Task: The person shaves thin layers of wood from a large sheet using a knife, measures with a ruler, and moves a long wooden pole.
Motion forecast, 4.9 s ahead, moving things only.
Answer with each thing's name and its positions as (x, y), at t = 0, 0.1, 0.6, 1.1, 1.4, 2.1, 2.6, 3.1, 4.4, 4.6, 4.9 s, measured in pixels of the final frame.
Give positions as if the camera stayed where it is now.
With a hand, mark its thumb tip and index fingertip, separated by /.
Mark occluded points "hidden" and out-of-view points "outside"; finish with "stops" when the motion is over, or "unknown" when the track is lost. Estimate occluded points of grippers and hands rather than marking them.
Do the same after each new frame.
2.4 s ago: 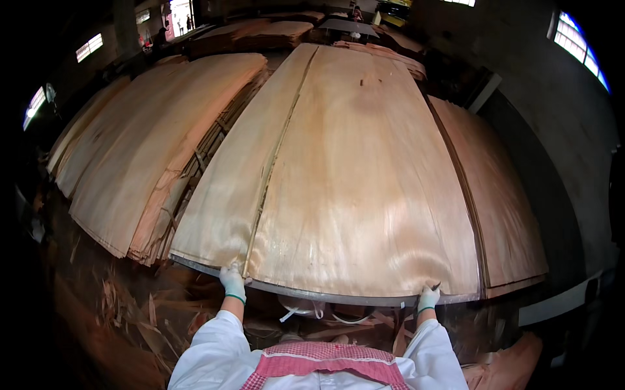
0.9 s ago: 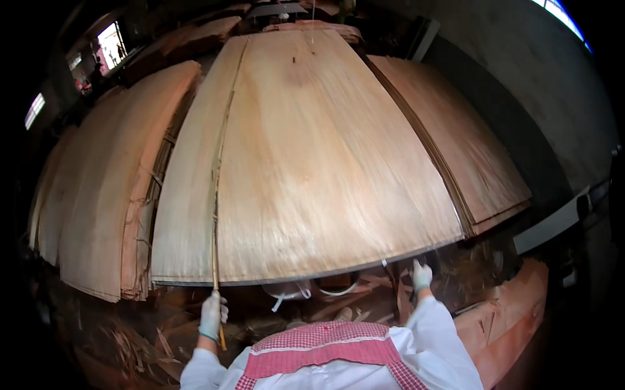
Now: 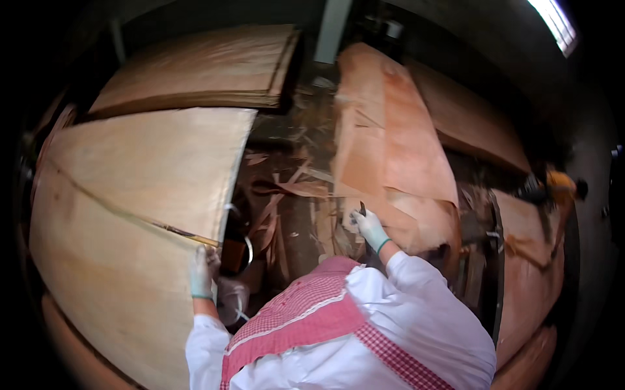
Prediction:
long bamboo pole: (119, 212) (122, 195) stops
black-handled knife: (362, 210) (387, 219) (452, 241) (442, 222) (451, 213) (446, 286) (455, 245) (414, 308) outside outside (186, 387)
thin reddish veneer sheet: (412, 141) (412, 141) (412, 141) (423, 156) (432, 160) (408, 221) (413, 278) outside outside outside outside
left hand: (201, 248)/(207, 246) (229, 253)/(232, 250) (297, 250)/(298, 252) (380, 198)/(382, 202) (373, 195)/(373, 196) (348, 213)/(347, 201) (251, 346)/(224, 300) unknown
right hand: (354, 212)/(353, 216) (377, 205)/(376, 210) (447, 238)/(449, 240) (450, 204)/(449, 206) (444, 211)/(445, 213) (441, 283)/(442, 283) (451, 245)/(455, 237) (416, 316)/(407, 308) outside outside outside

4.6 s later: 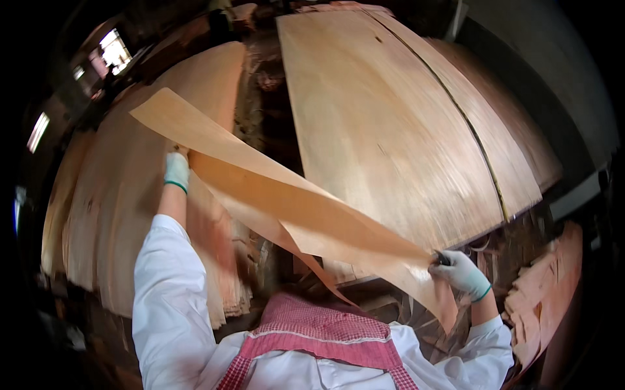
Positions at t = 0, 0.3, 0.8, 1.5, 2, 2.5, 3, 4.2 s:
black-handled knife: (442, 259) (426, 235) (419, 204) (396, 183) (359, 120) (380, 139) (387, 202) (439, 92)
thin reddish veneer sheet: (288, 207) (305, 146) (335, 109) (343, 108) (341, 94) (341, 94) (341, 94) (357, 99)
left hand: (186, 143)/(183, 143) (248, 80)/(249, 81) (293, 61)/(293, 62) (349, 100)/(352, 98) (359, 119)/(365, 112) (362, 126)/(366, 113) (362, 126)/(366, 113) (368, 98)/(371, 101)
right hand: (433, 269)/(434, 268) (417, 241)/(417, 242) (414, 206)/(418, 206) (390, 183)/(392, 190) (358, 125)/(360, 129) (379, 139)/(382, 142) (382, 202)/(386, 208) (438, 97)/(439, 91)

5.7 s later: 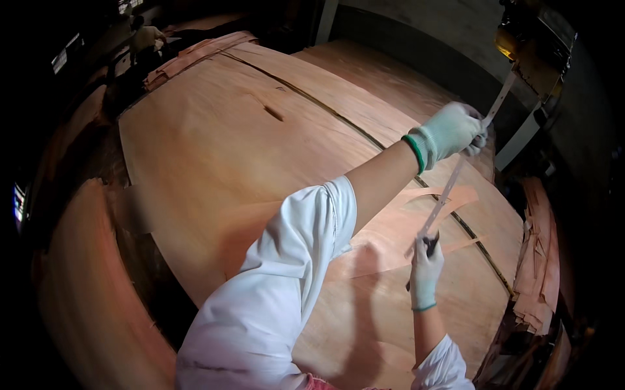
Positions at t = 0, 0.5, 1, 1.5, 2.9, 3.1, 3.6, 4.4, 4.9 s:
black-handled knife: (431, 245) (455, 347) outside outside (390, 379) (398, 389) (422, 381) outside outside
white paper tape strip: (447, 190) (455, 329) outside outside (380, 372) (396, 379) (420, 384) (434, 381) (434, 381)
left hand: (489, 120)/(490, 131) (504, 223)/(494, 228) outside outside (368, 345)/(375, 328) (385, 368)/(396, 355) (408, 384)/(423, 372) outside/(448, 387) (482, 382)/(486, 376)
right hand: (420, 240)/(419, 240) (451, 344)/(452, 334) outside outside (386, 379)/(386, 376) (390, 387)/(385, 389) (417, 379)/(418, 381) outside outside

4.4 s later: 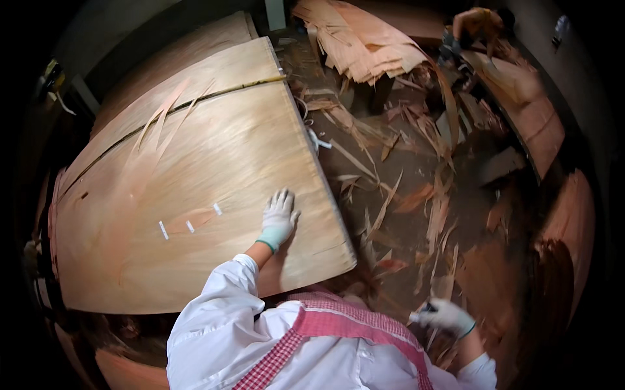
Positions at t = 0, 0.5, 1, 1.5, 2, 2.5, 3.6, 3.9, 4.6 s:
long bamboo pole: (146, 124) (146, 124) (146, 124) (140, 155) (148, 172) (146, 176) hidden hidden hidden
black-handled knife: (427, 308) (411, 173) (384, 84) (364, 40) (312, 30) (277, 16) outside outside outside
left hand: (297, 211)/(291, 193) (328, 152)/(322, 144) (293, 91)/(283, 89) (259, 96)/(244, 102) (227, 107)/(231, 108) (223, 117)/(221, 124) outside outside outside
right hand: (417, 320)/(422, 317) (457, 250)/(454, 251) (444, 152)/(441, 156) (364, 42)/(366, 43) (311, 31)/(313, 34) (274, 15)/(280, 20) outside outside outside

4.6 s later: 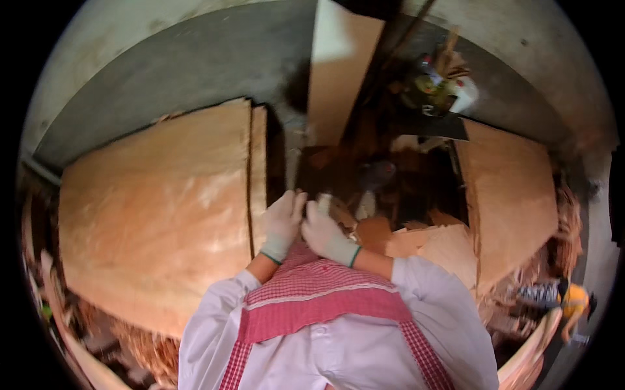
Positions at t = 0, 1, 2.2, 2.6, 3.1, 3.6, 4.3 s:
black-handled knife: (308, 213) (304, 119) (329, 151) (326, 148) (322, 146) (317, 155) (324, 159)
silver knife blade: hidden (292, 109) (305, 155) (305, 112) (306, 115) hidden hidden
left hand: (298, 202)/(300, 196) (286, 101)/(292, 111) (310, 137)/(312, 146) (298, 105)/(303, 108) (300, 107)/(302, 107) (314, 126)/(315, 129) (315, 130)/(315, 133)
right hand: (304, 223)/(308, 213) (303, 115)/(305, 124) (330, 144)/(328, 157) (322, 136)/(314, 144) (321, 137)/(318, 145) (317, 146)/(323, 151) (320, 142)/(327, 143)

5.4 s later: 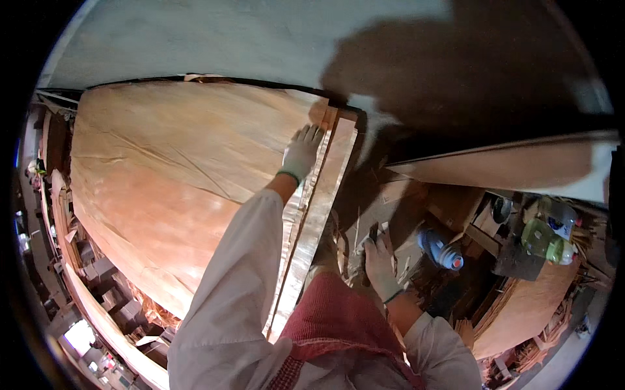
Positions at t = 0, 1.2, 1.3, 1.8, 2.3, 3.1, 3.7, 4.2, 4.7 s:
black-handled knife: (374, 235) (323, 159) (324, 161) (313, 183) (303, 209) (321, 234) (310, 218) (308, 221) (331, 195)
left hand: (314, 147)/(319, 133) (319, 134)/(322, 122) (319, 134)/(322, 122) (319, 133)/(322, 120) (319, 133)/(321, 121) (312, 147)/(314, 132) (299, 207)/(298, 193) (301, 206)/(300, 192) (299, 198)/(299, 187)
right hand: (364, 243)/(368, 239) (318, 164)/(323, 170) (318, 167)/(323, 174) (308, 189)/(313, 195) (299, 216)/(305, 220) (314, 238)/(321, 238) (306, 221)/(312, 225) (300, 229)/(305, 232) (329, 190)/(334, 194)

